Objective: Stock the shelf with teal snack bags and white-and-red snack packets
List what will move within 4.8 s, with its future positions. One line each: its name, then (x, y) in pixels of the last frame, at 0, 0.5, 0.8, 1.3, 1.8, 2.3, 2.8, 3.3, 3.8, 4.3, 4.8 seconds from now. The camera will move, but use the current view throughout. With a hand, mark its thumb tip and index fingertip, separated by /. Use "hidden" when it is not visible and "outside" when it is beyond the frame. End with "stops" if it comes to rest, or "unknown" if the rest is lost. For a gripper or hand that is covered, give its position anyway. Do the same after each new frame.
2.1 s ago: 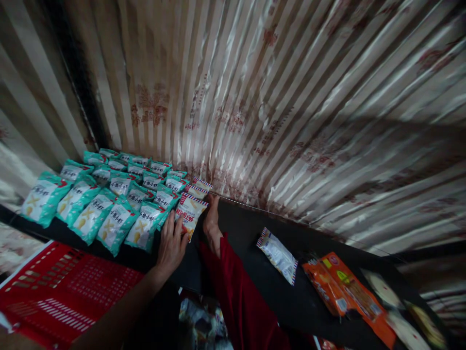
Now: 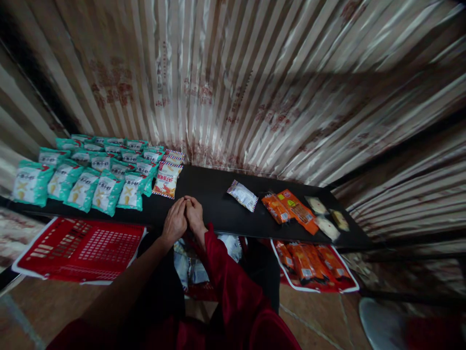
left hand: (182, 214)/(187, 200) (190, 245)/(194, 228) (191, 261)/(196, 243) (183, 263)/(187, 247) (185, 257)/(189, 243) (192, 257)/(194, 241) (185, 245)/(187, 231) (189, 237)/(188, 236) (186, 230)/(183, 233) (190, 232)/(186, 235) (191, 228)/(189, 231)
right hand: (187, 201)/(184, 198) (194, 228)/(188, 224) (198, 244)/(191, 239) (192, 259)/(186, 248) (196, 257)/(188, 250) (201, 255)/(196, 249) (207, 254)/(203, 250) (210, 252)/(206, 249) (207, 252)/(202, 245) (202, 246)/(193, 245) (197, 243)/(190, 244)

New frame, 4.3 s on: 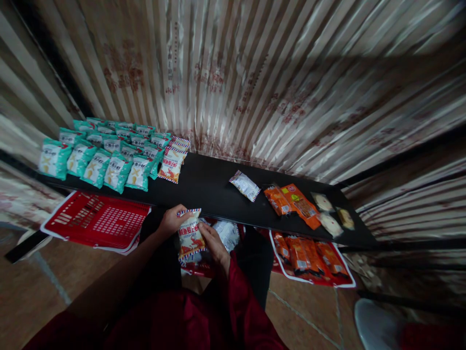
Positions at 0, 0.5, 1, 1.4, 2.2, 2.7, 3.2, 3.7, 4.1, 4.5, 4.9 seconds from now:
white-and-red snack packet: (191, 236) (190, 232) (188, 226) (189, 213) (177, 196) (172, 189) (172, 184) (170, 178) (167, 173) stops
left hand: (190, 213)/(186, 216) (191, 209)/(190, 212) (185, 205)/(181, 198) (183, 207)/(183, 204) (169, 201)/(170, 198) (164, 194)/(165, 190) (161, 191)/(160, 186) (162, 196)/(159, 184) (162, 197)/(160, 183) (161, 195)/(159, 181) (161, 194)/(158, 180)
right hand: (200, 225)/(192, 225) (196, 223)/(190, 224) (195, 218)/(190, 218) (194, 208)/(190, 209) (182, 193)/(178, 194) (169, 194)/(171, 193) (168, 191)/(171, 189) (167, 186)/(170, 185) (164, 181)/(167, 181) stops

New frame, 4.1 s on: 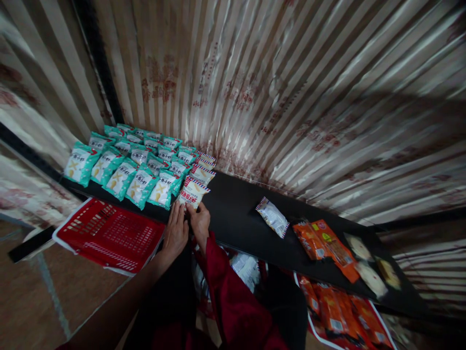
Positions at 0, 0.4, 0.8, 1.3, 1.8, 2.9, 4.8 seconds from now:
left hand: (184, 222)/(184, 205) (184, 218)/(183, 202) (183, 217)/(183, 201) (185, 218)/(184, 201) (186, 218)/(184, 201) (189, 211)/(192, 197) (192, 212)/(194, 197)
right hand: (188, 204)/(190, 202) (186, 201)/(190, 200) (187, 201)/(191, 200) (192, 202)/(196, 195) (191, 201)/(195, 193) (200, 197)/(205, 189) unknown

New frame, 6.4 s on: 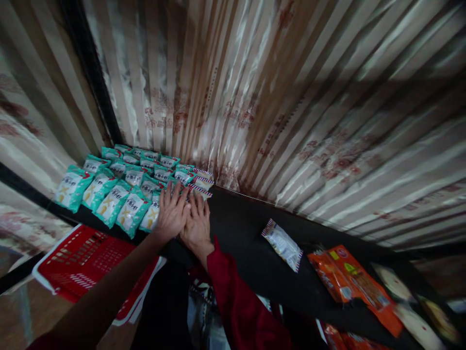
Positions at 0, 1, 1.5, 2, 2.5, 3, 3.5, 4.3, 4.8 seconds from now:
left hand: (186, 205)/(188, 190) (193, 186)/(193, 177) (192, 188)/(193, 178) (195, 187)/(197, 177) (195, 188)/(196, 179) (194, 188)/(196, 180) (190, 190)/(189, 180) (180, 208)/(182, 194) (178, 211)/(180, 197)
right hand: (181, 216)/(184, 199) (182, 209)/(194, 191) (181, 210)/(193, 193) (195, 199)/(204, 186) (194, 193)/(200, 183) (194, 190)/(201, 181) (193, 197)/(195, 187) (184, 212)/(186, 198) (186, 212)/(189, 199)

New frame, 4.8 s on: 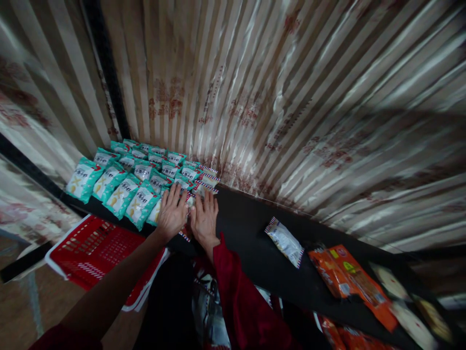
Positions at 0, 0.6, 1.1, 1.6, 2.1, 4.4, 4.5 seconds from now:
left hand: (187, 206)/(188, 192) (192, 213)/(196, 199) (193, 213)/(197, 200) (195, 213)/(198, 199) (210, 227)/(215, 212) (249, 334)/(240, 330) (250, 339)/(241, 332)
right hand: (194, 207)/(197, 194) (199, 204)/(205, 193) (205, 202)/(210, 191) (213, 189)/(216, 184) (223, 209)/(224, 200) outside/(260, 331) outside/(261, 336)

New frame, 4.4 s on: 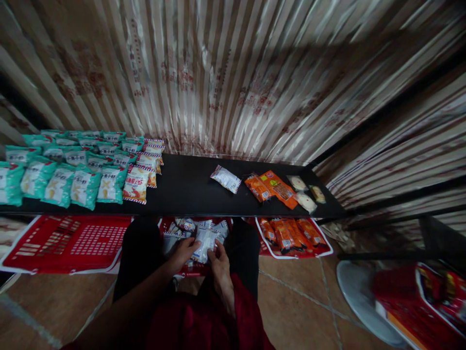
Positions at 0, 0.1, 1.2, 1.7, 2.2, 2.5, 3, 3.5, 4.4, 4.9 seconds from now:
white packet with striped edges: (205, 244) (205, 245) (199, 240) (187, 230) (184, 221) (184, 222) (185, 223) (186, 224) (190, 219) (190, 220)
left hand: (204, 241)/(201, 244) (204, 244)/(201, 244) (194, 233)/(195, 232) (184, 216)/(187, 222) (181, 210)/(180, 214) (179, 208)/(180, 215) (179, 210)/(181, 216) (179, 209)/(179, 209) (194, 236)/(190, 213) (189, 236)/(191, 216)
right hand: (210, 249)/(214, 239) (210, 251)/(215, 241) (205, 232)/(204, 230) (191, 220)/(190, 219) (191, 216)/(187, 218) (189, 218)/(188, 220) (191, 215)/(187, 220) (190, 216)/(187, 219) (193, 212)/(191, 215) (194, 212)/(191, 215)

